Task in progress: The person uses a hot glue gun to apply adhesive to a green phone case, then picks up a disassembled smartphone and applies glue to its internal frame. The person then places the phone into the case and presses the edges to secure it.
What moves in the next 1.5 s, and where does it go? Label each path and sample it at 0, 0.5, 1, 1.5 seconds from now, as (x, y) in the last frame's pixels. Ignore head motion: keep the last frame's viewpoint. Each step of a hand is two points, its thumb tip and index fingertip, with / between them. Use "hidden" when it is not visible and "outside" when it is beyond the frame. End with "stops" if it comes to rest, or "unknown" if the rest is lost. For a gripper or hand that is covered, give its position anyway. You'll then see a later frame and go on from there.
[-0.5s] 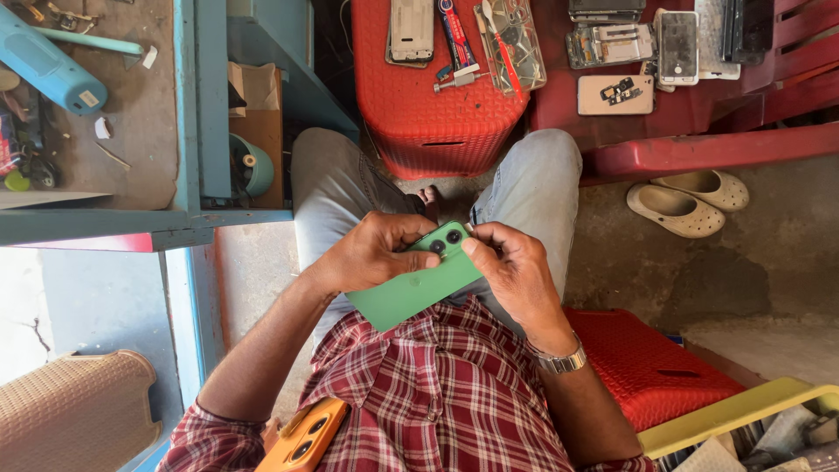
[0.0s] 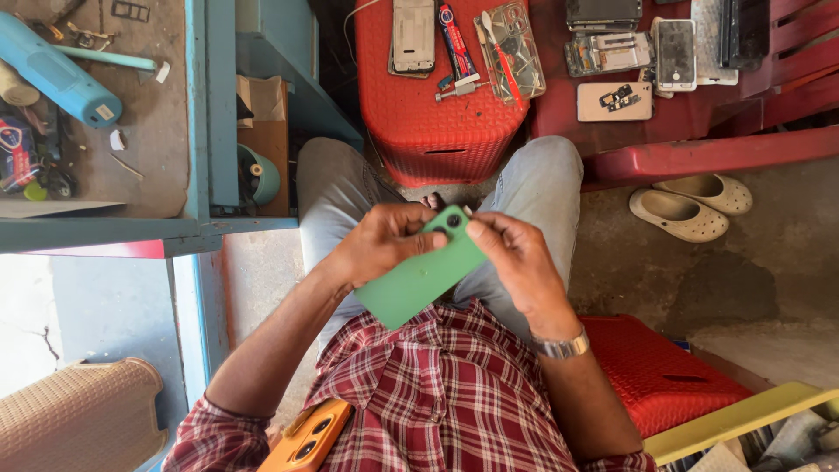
green phone back cover: (422, 269) (456, 204) (443, 209) (427, 200)
left hand: (441, 241)/(446, 240) (447, 204)/(457, 199) (436, 227)/(445, 219) (420, 198)/(425, 197)
right hand: (472, 229)/(461, 224) (497, 179)/(484, 180) (468, 211)/(456, 202) (443, 242)/(441, 229)

